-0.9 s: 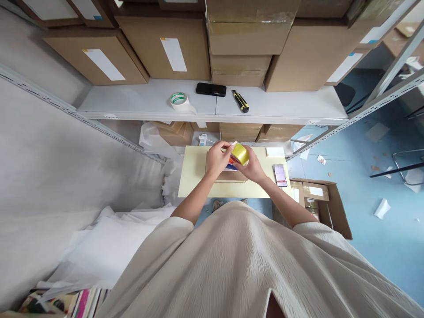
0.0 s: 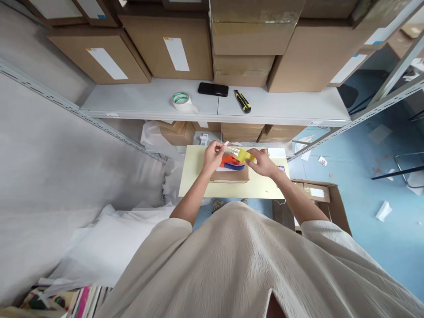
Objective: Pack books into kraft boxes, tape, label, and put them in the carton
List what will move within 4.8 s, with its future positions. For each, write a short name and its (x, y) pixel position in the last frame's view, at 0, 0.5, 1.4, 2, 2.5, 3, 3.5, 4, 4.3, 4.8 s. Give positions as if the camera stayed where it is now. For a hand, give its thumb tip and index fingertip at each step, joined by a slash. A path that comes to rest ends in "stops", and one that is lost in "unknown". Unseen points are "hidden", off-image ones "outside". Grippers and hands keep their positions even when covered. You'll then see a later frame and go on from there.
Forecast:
yellowish clear tape roll: (245, 156) (244, 149) (206, 155) (205, 156) (205, 162) (209, 161) (211, 161) (225, 168) (243, 171) (246, 166)
left hand: (227, 143)/(223, 149) (224, 142)/(219, 149) (198, 147)/(198, 149) (197, 147)/(197, 149) (199, 149)/(199, 151) (201, 148)/(201, 151) (207, 150)/(206, 153) unknown
right hand: (243, 159)/(243, 154) (241, 157)/(242, 154) (238, 162)/(233, 159) (233, 158)/(235, 162) (234, 178)/(233, 165) (237, 158)/(236, 161) (231, 157)/(230, 152) (226, 171)/(229, 161) (241, 164)/(240, 162) (242, 158)/(240, 158)

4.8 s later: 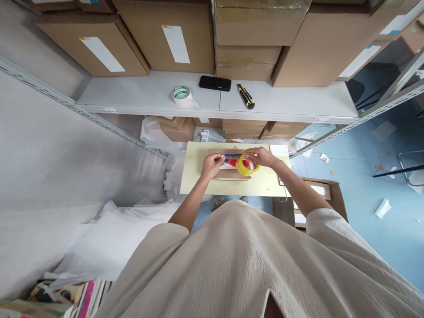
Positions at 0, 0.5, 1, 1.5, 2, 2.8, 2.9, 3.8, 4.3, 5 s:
yellowish clear tape roll: (248, 164) (237, 161) (238, 157) (245, 158) (248, 165) (247, 167) (248, 167) (245, 163) (243, 164) (240, 166)
left hand: (227, 156)/(224, 160) (223, 147)/(223, 150) (215, 142)/(216, 144) (214, 143)/(214, 142) (207, 149)/(208, 144) (208, 162)/(210, 161) (208, 161)/(210, 161) (210, 163)/(210, 166) stops
right hand: (244, 156)/(242, 156) (240, 158)/(236, 150) (245, 155)/(241, 155) (242, 156)/(242, 154) (249, 158)/(247, 153) (245, 159)/(243, 158) (246, 159)/(243, 158) (244, 156)/(241, 155) (244, 157)/(240, 154) (233, 164)/(235, 149)

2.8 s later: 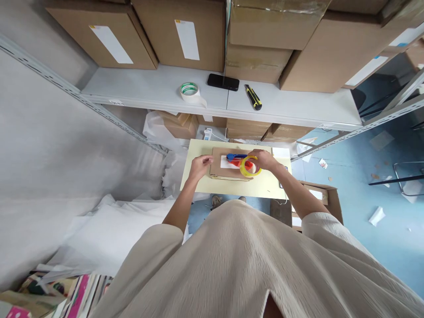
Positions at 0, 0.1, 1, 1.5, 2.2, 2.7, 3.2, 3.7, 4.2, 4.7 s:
yellowish clear tape roll: (250, 167) (251, 167) (249, 164) (246, 165) stops
left hand: (212, 160)/(214, 159) (212, 159)/(214, 159) (214, 161)/(213, 164) (214, 160)/(212, 163) (212, 161)/(212, 163) (210, 163)/(211, 164) (210, 163)/(211, 164) (210, 161)/(211, 163) (208, 158)/(209, 160) (207, 153)/(208, 155)
right hand: (249, 159)/(246, 158) (249, 159)/(246, 159) (247, 156)/(244, 155) (247, 157)/(243, 155) (236, 163)/(239, 148) (234, 166)/(237, 152) (235, 164)/(237, 153) (246, 163)/(243, 156) (244, 163)/(240, 158) (244, 162)/(239, 155)

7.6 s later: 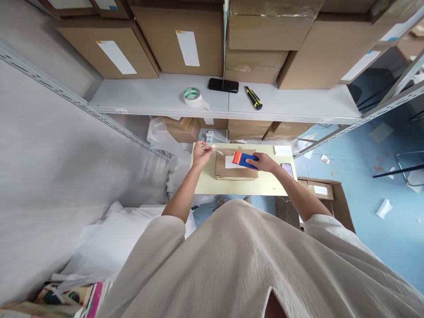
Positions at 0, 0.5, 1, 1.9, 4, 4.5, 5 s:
yellowish clear tape roll: hidden hidden hidden (260, 197) (266, 188) stops
orange and blue tape dispenser: (246, 160) (262, 169) (276, 182) (262, 190) (267, 182) stops
small kraft box with white label: (237, 164) (237, 164) (237, 164) (237, 164) (239, 164) (242, 165) (248, 162)
left hand: (214, 150)/(206, 146) (231, 148)/(225, 143) (255, 151)/(253, 145) (259, 163)/(260, 158) (261, 163)/(261, 157) (261, 152)/(259, 143) (255, 187)/(264, 171)
right hand: (245, 159)/(254, 164) (262, 166)/(267, 173) (280, 180)/(281, 188) (266, 186)/(261, 193) (270, 178)/(267, 182) (271, 182)/(269, 187) (273, 181)/(270, 186)

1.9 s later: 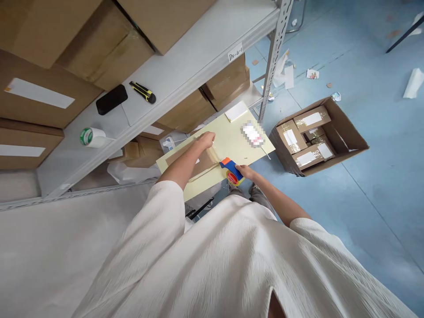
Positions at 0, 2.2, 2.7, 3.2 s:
yellowish clear tape roll: (233, 178) (236, 165) (238, 170) (239, 167)
orange and blue tape dispenser: (232, 170) (234, 158) stops
left hand: (216, 145)/(213, 141) (215, 145)/(215, 139) (210, 134)/(204, 125) (221, 173)/(222, 153)
right hand: (234, 164)/(234, 173) (235, 153)/(234, 159) (239, 156)/(239, 163) (239, 154)/(239, 160)

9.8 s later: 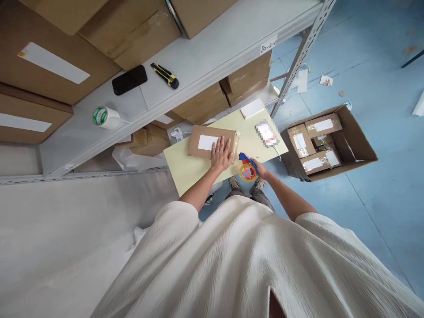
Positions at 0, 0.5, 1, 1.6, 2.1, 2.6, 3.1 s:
yellowish clear tape roll: hidden hidden hidden (262, 165) (252, 137) (235, 88) (213, 33)
orange and blue tape dispenser: hidden hidden hidden (254, 160) (253, 140) (229, 102) (209, 56)
small kraft box with white label: (213, 144) (213, 144) (213, 144) (213, 144) (205, 154) stops
left hand: (232, 152)/(229, 139) (231, 152)/(229, 139) (231, 152)/(229, 139) (231, 151)/(229, 138) (224, 152)/(219, 141) (213, 161)/(218, 154) (213, 158)/(217, 151)

